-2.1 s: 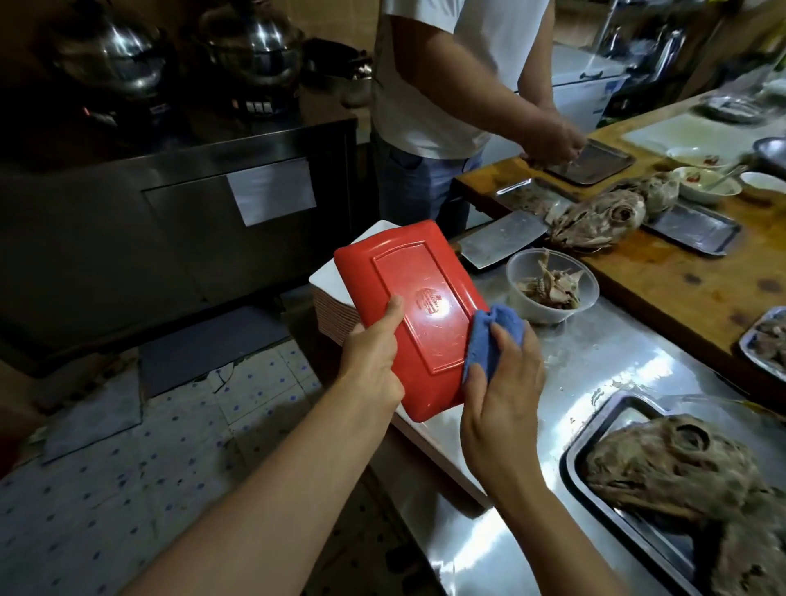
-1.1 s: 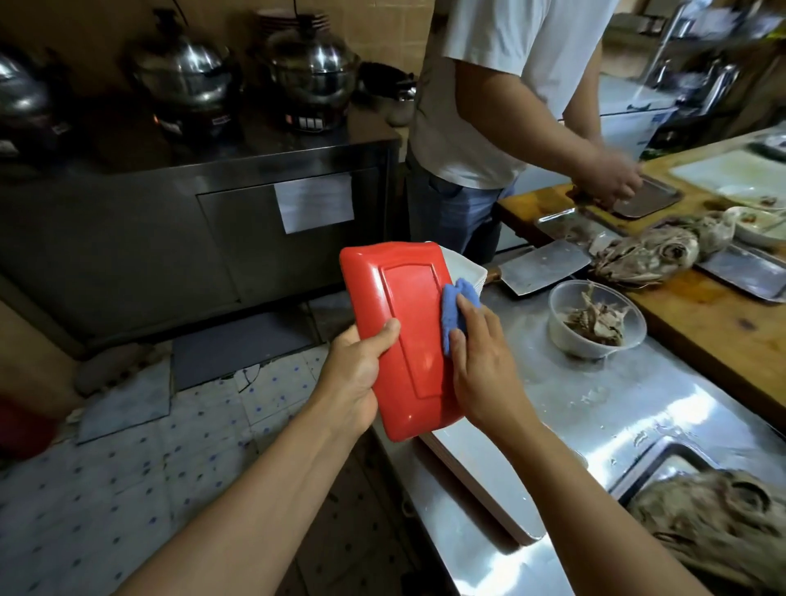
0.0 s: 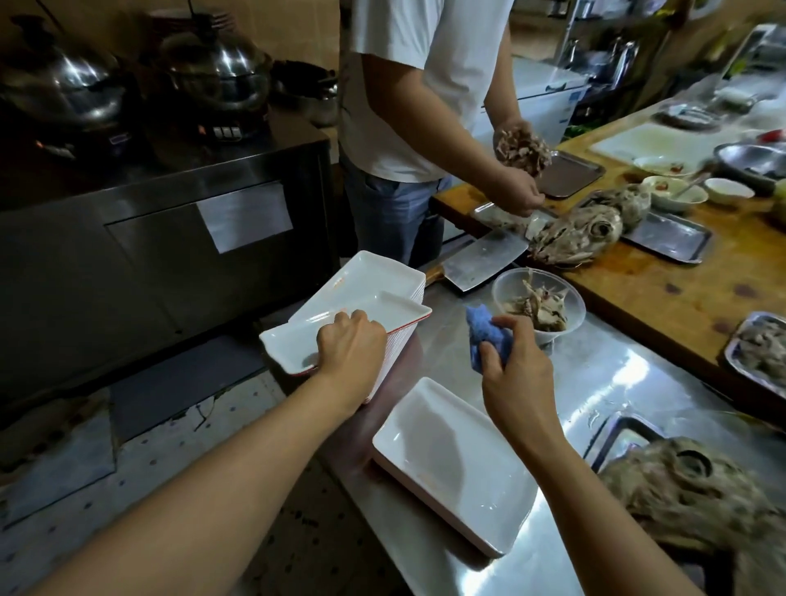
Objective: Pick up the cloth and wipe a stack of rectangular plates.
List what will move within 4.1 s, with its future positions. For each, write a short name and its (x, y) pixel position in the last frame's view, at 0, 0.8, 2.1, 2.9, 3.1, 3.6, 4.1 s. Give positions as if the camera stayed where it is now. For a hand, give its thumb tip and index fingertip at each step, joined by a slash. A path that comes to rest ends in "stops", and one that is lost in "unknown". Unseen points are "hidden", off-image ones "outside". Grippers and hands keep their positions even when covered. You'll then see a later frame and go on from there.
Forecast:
blue cloth: (488, 335) (515, 337) (497, 440) (395, 428) (398, 428) (403, 438) (485, 487)
red and white rectangular plate: (346, 331) (357, 297) stops
left hand: (359, 329)/(365, 325) (408, 311)/(376, 292) (379, 430)/(398, 417) (371, 443)/(401, 415) (375, 453)/(395, 420) (378, 458)/(391, 430) (380, 440)/(400, 410)
right hand: (483, 339)/(490, 318) (513, 341)/(523, 318) (503, 462)/(501, 454) (390, 442)/(390, 435) (400, 445)/(399, 436) (403, 465)/(403, 455) (501, 535)/(501, 527)

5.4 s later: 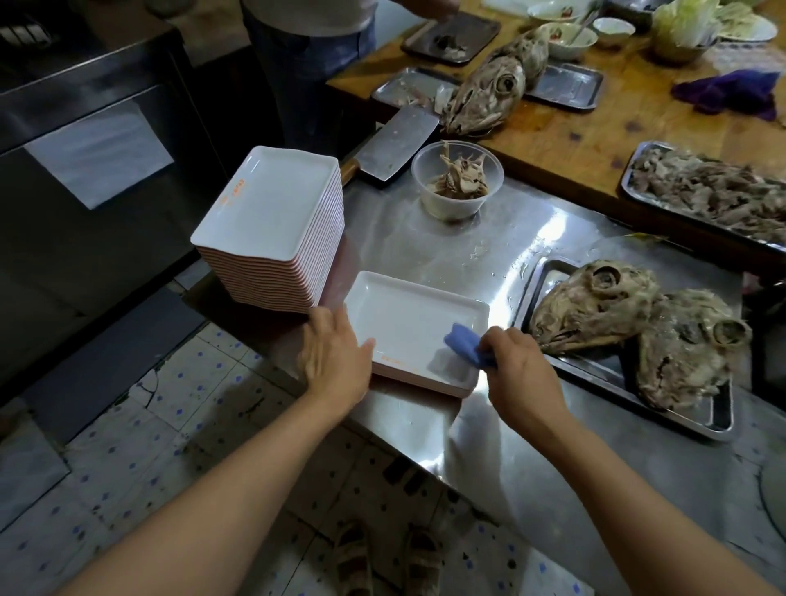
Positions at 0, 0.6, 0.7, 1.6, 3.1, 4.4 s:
blue cloth: (468, 345) (512, 327) (521, 322) (255, 253) (353, 250) (381, 181)
red and white rectangular plate: (414, 327) (413, 331) (417, 325) (259, 346) (279, 256) (296, 233)
left hand: (369, 335)/(341, 305) (416, 364)/(433, 342) (424, 353)/(438, 341) (226, 301)/(232, 286) (198, 240)/(174, 225) (221, 217)/(222, 201)
right hand: (498, 363)/(486, 350) (523, 343)/(505, 308) (535, 337)/(514, 302) (266, 258)/(243, 244) (336, 293)/(354, 239) (377, 223)/(368, 169)

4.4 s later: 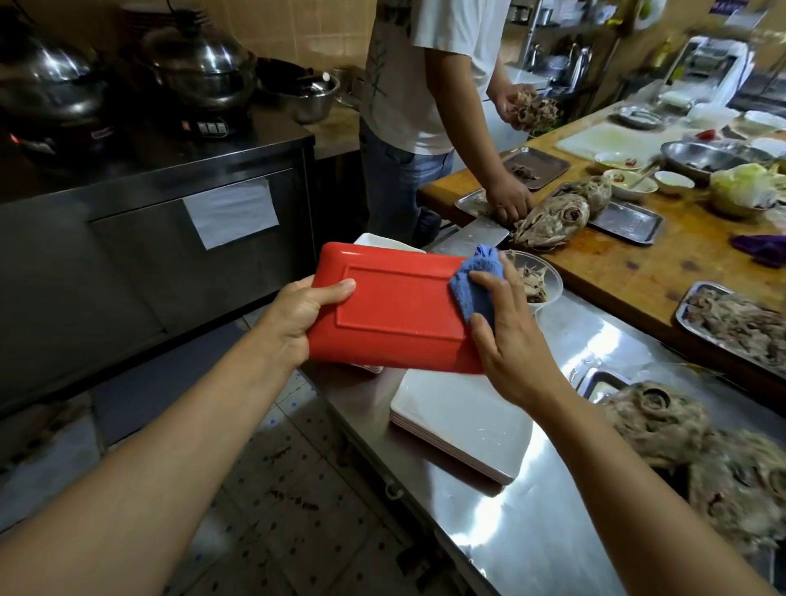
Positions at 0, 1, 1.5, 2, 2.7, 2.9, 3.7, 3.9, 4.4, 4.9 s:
blue cloth: (476, 284) (378, 326) (426, 294) (462, 307) (467, 314) (468, 318) (505, 381) (493, 412) (500, 392) (427, 357)
red and white rectangular plate: (399, 307) (409, 313) (370, 321) (346, 258) (365, 277) stops
left hand: (357, 288)/(357, 276) (356, 304)/(370, 298) (326, 308)/(326, 290) (311, 259)/(313, 239) (340, 319)/(346, 314) (350, 330)/(353, 311) (415, 375)/(417, 349) (406, 389)/(398, 365) (396, 394)/(410, 376) (398, 399)/(411, 373)
right hand: (469, 313)/(467, 274) (368, 360)/(359, 320) (417, 313)/(418, 279) (460, 301)/(452, 296) (469, 310)/(464, 290) (470, 315)/(464, 297) (516, 394)/(516, 379) (498, 426)/(502, 409) (508, 402)/(507, 395) (429, 370)/(427, 367)

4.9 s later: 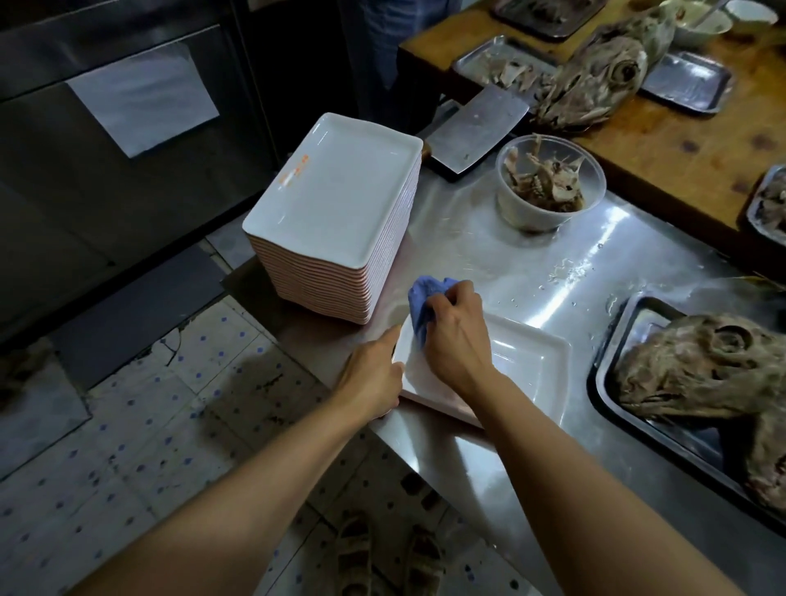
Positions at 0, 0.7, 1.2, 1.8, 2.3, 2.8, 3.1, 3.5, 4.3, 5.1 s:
blue cloth: (429, 301) (435, 371) (511, 387) (478, 378) (557, 422) (603, 407) (637, 410) (666, 350) (458, 244) (557, 334)
red and white rectangular plate: (484, 366) (484, 364) (481, 359) (485, 363) (491, 373) (483, 368) (503, 374) (534, 331) (385, 368) (450, 293)
left hand: (394, 358)/(408, 322) (394, 363)/(400, 333) (391, 357)/(407, 335) (391, 361)/(405, 328) (397, 363)/(393, 338) (474, 412)/(497, 373) (496, 403)/(517, 391) (508, 326)/(506, 310) (337, 319)/(347, 307) (381, 272)/(402, 260)
right hand: (433, 319)/(430, 313) (443, 393)/(436, 381) (529, 395)/(515, 377) (480, 405)/(467, 375) (565, 438)/(548, 421) (619, 433)/(602, 414) (645, 431)/(627, 412) (647, 370)/(641, 342) (455, 285)/(459, 236) (504, 359)/(578, 308)

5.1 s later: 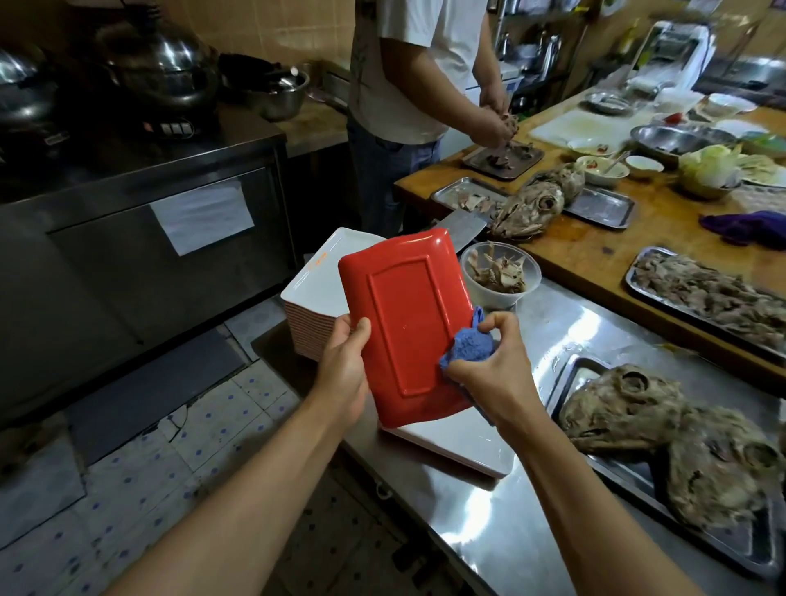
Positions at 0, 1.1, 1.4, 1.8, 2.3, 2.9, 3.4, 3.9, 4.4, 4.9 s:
blue cloth: (469, 348) (475, 311) (491, 325) (491, 353) (397, 320) (435, 304) (449, 314) (448, 316) (449, 328) (452, 313)
red and white rectangular plate: (408, 326) (404, 339) (414, 327) (450, 334) (416, 343) (350, 327) (341, 257) (339, 271) (345, 271) (349, 277)
left hand: (368, 315)/(381, 310) (372, 310)/(371, 293) (378, 307)/(374, 301) (411, 313)/(410, 310) (370, 326)/(381, 309) (284, 319)/(297, 297) (325, 275)/(333, 266) (314, 308)/(328, 300) (315, 314)/(342, 290) (423, 291)/(454, 318)
right hand: (441, 366)/(478, 331) (473, 334)/(476, 299) (487, 356)/(488, 305) (476, 387)/(473, 338) (388, 345)/(387, 292) (439, 312)/(430, 292) (452, 311)/(453, 293) (446, 313)/(441, 286) (444, 312)/(449, 300) (453, 302)/(469, 289)

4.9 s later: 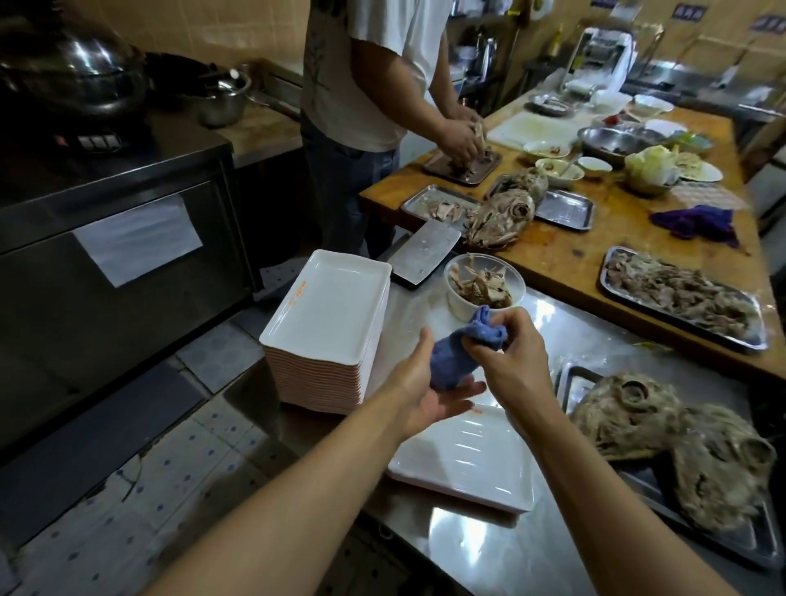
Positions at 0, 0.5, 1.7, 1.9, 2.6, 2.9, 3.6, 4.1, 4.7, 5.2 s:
blue cloth: (464, 350) (495, 316) (487, 269) (485, 268) (485, 255) (483, 253) (482, 259) (491, 263) stops
left hand: (429, 328)/(463, 352) (480, 307)/(479, 306) (476, 269)/(478, 258) (471, 262)/(476, 257) (480, 256)/(475, 260) (485, 255)/(478, 255) (479, 266)/(477, 264) (485, 265)/(482, 258) (476, 259)/(477, 254) (479, 261)/(479, 257)
right hand: (465, 338)/(483, 324) (494, 302)/(494, 309) (492, 277)/(490, 275) (487, 277)/(486, 279) (495, 278)/(492, 246) (492, 262)/(495, 248) (480, 270)/(489, 269) (487, 262)/(492, 270) (486, 255)/(493, 267) (485, 265)/(485, 266)

